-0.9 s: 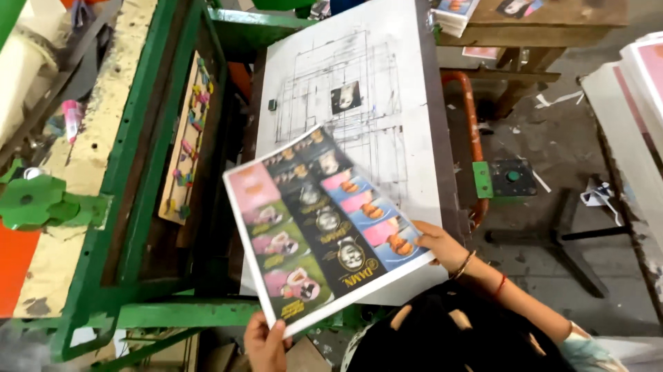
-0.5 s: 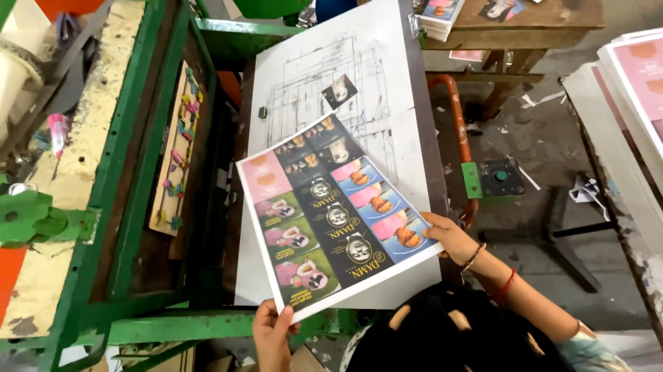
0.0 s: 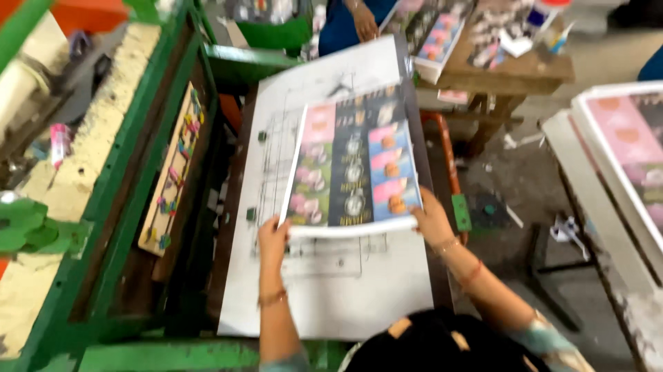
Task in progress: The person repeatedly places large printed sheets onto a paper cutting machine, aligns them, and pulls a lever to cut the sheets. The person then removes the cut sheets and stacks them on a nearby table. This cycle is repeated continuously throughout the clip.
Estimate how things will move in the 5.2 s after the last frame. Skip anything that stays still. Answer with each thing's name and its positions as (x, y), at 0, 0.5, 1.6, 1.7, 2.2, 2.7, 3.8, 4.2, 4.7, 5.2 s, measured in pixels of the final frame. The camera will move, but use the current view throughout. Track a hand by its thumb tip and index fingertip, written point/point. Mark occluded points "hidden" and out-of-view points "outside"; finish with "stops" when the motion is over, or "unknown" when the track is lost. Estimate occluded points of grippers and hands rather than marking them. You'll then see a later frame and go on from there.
large printed sheet of album covers: (350, 165) (317, 190) (309, 190) (308, 190) (304, 196) stops
large printed sheet of album covers: (632, 145) (632, 145) (632, 145) (632, 145) (632, 145) (632, 145) (632, 145) outside outside outside
left hand: (288, 222)/(288, 224) (272, 268)/(270, 268) (268, 246)/(261, 245) (269, 248)/(261, 247) (263, 249)/(257, 249) (249, 288)/(235, 285) outside (548, 297)/(549, 286) outside outside
right hand: (412, 208)/(410, 190) (391, 226)/(386, 215) (390, 237)/(386, 226) (391, 235)/(386, 226) (437, 226)/(430, 219) (482, 225)/(493, 209) (612, 228)/(635, 212) (647, 256)/(657, 227) outside/(662, 231) outside/(661, 233)

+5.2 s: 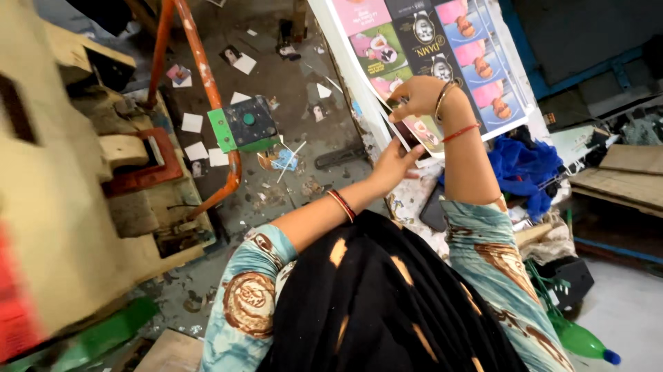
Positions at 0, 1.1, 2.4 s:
large printed sheet of album covers: (430, 46) (310, 50) outside
left hand: (422, 147)/(417, 136) (200, 149)/(203, 129) outside
right hand: (392, 121)/(393, 102) (360, 159)/(368, 155) outside

